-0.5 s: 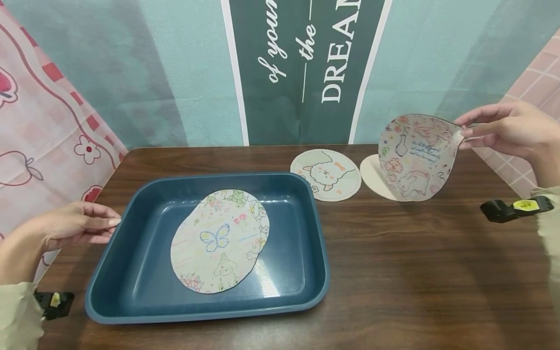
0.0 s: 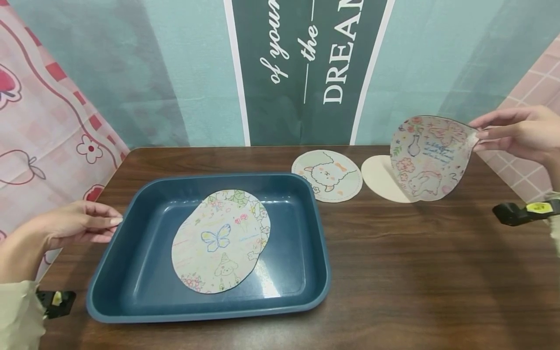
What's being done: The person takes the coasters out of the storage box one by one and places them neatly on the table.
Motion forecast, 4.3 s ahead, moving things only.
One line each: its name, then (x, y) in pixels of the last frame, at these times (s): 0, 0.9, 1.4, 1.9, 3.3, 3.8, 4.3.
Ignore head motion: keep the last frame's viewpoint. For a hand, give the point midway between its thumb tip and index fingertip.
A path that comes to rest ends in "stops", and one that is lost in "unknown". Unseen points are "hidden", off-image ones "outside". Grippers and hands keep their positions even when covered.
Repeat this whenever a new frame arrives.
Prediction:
floral rabbit coaster: (431, 157) (447, 150) (453, 145) (453, 149) (457, 178) stops
right hand: (486, 125) (505, 121) (512, 122) (510, 125) (523, 143) (513, 141) (499, 136)

